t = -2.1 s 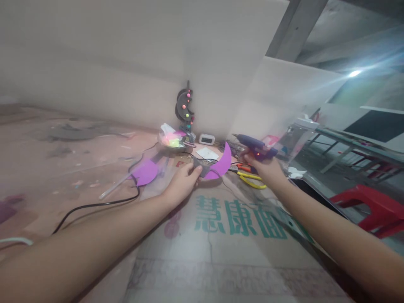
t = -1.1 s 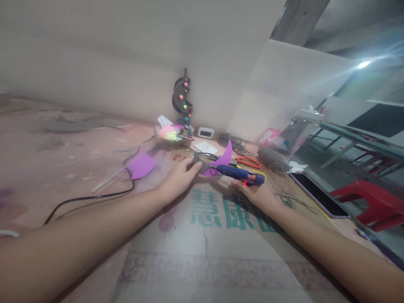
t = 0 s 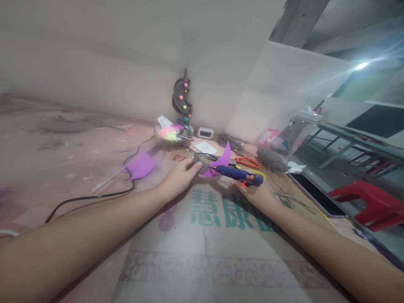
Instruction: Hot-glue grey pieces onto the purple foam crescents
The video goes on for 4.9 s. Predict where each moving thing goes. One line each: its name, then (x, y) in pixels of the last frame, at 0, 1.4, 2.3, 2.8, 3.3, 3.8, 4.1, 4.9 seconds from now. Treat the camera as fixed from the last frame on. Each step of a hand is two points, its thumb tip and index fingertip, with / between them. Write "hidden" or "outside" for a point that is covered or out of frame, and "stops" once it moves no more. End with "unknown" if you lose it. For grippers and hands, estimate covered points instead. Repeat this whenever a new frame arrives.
purple foam crescent with grey yarn-wrapped tip: (215, 167) (215, 170) (215, 170) (217, 167) (225, 173) (221, 168) (219, 166) (225, 183)
blue hot glue gun: (238, 174) (240, 173) (240, 174) (261, 158) (228, 136) (220, 142) stops
left hand: (202, 163)/(195, 176) (203, 165)/(196, 175) (203, 164)/(196, 175) (202, 163)/(196, 173) (206, 167)/(200, 175) (204, 163)/(198, 172) (202, 161)/(197, 170) (208, 170)/(201, 180)
right hand: (230, 179)/(232, 179) (232, 177)/(236, 178) (232, 178)/(236, 178) (252, 161)/(244, 169) (221, 143)/(226, 141) (222, 142)/(225, 137) (236, 149)/(232, 148) (250, 158)/(247, 161)

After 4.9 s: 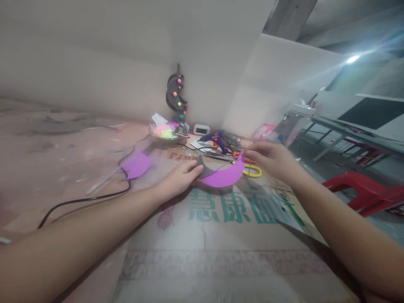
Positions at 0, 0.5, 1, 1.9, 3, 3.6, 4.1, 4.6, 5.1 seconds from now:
purple foam crescent with grey yarn-wrapped tip: (222, 178) (226, 182) (227, 184) (223, 192) (225, 191) (227, 186) (225, 182) stops
left hand: (205, 167)/(198, 177) (207, 170)/(200, 180) (207, 172)/(203, 180) (211, 181)/(209, 184) (210, 183)/(206, 187) (205, 173)/(201, 181) stops
right hand: (245, 153)/(243, 156) (241, 155)/(239, 158) (250, 147)/(241, 146) (225, 186)/(221, 187) (243, 154)/(244, 160) (329, 117)/(325, 125) (289, 123)/(279, 136) (306, 136)/(307, 141) (286, 145)/(280, 141)

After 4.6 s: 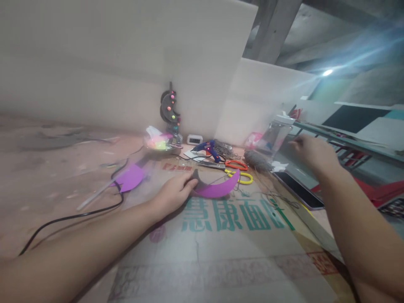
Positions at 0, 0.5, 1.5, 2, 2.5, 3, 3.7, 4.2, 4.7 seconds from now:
purple foam crescent with grey yarn-wrapped tip: (216, 191) (216, 191) (215, 191) (215, 191) (217, 191) (219, 195) (212, 205) (211, 209) (210, 209)
right hand: (287, 144)/(289, 148) (264, 154)/(260, 151) (258, 208)/(266, 213) (238, 170)/(231, 161) (242, 175)/(229, 162) (227, 171)/(224, 170) (210, 190)/(204, 187) (207, 195)/(210, 196) (208, 191)/(211, 192)

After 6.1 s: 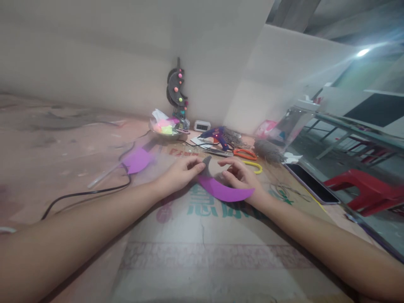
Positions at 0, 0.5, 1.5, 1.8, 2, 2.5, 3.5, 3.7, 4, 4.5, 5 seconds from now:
purple foam crescent with grey yarn-wrapped tip: (219, 191) (223, 187) (211, 188) (209, 186) (209, 186) (208, 187) (205, 184) (204, 184) (205, 186) stops
blue hot glue gun: (216, 134) (216, 134) (216, 134) (216, 134) (216, 134) (215, 134) (240, 163) (235, 171) (235, 174) (232, 176) (232, 176)
left hand: (206, 165)/(202, 172) (210, 171)/(206, 167) (208, 164)/(203, 173) (204, 161)/(200, 170) (204, 161)/(201, 170) (204, 162)/(201, 168) (200, 158)/(199, 164) (200, 159)/(199, 165) (201, 159)/(200, 163) (202, 161)/(199, 166) (201, 161)/(198, 167)
right hand: (222, 173)/(219, 165) (218, 179)/(216, 171) (217, 176)/(218, 184) (228, 163)/(227, 170) (234, 158)/(238, 168) (220, 142)/(221, 137) (234, 170)/(235, 175) (230, 179)/(230, 181) (228, 181)/(233, 182) (226, 182)/(232, 184) (225, 182)/(232, 184)

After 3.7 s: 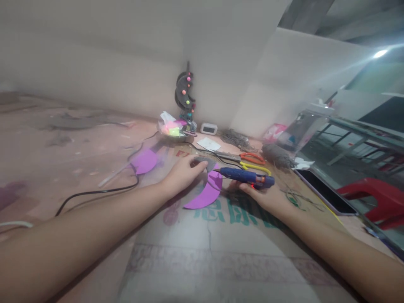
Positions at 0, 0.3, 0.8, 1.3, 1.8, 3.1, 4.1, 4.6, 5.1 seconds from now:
blue hot glue gun: (245, 177) (244, 180) (242, 181) (241, 181) (241, 182) (244, 178) (247, 174) (253, 165) (241, 136)
right hand: (238, 185)/(238, 186) (237, 186)/(241, 188) (234, 187)/(240, 189) (233, 187)/(240, 189) (232, 187)/(239, 189) (236, 181)/(240, 183) (239, 178)/(241, 178) (246, 169)/(247, 181) (237, 144)/(237, 143)

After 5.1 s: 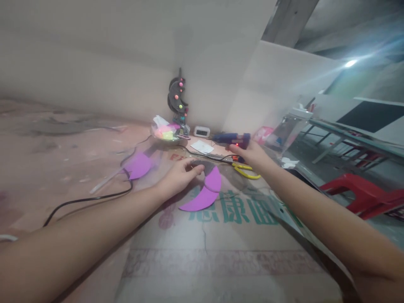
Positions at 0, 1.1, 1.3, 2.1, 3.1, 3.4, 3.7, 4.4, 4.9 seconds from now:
purple foam crescent with grey yarn-wrapped tip: (210, 190) (208, 189) (207, 190) (209, 195) (212, 199) (212, 194) (213, 194) (219, 200) (217, 197)
blue hot glue gun: (232, 139) (216, 142) stops
left hand: (206, 167)/(205, 169) (203, 164)/(201, 170) (204, 166)/(201, 171) (207, 173)/(205, 178) (210, 175)/(207, 182) (209, 170)/(203, 176) stops
right hand: (229, 146)/(228, 145) (218, 186)/(215, 178) (219, 187)/(221, 190) (224, 174)/(223, 177) (224, 173)/(222, 165) (225, 172)/(224, 180) (218, 179)/(223, 189) (215, 181)/(220, 188) (227, 169)/(229, 170)

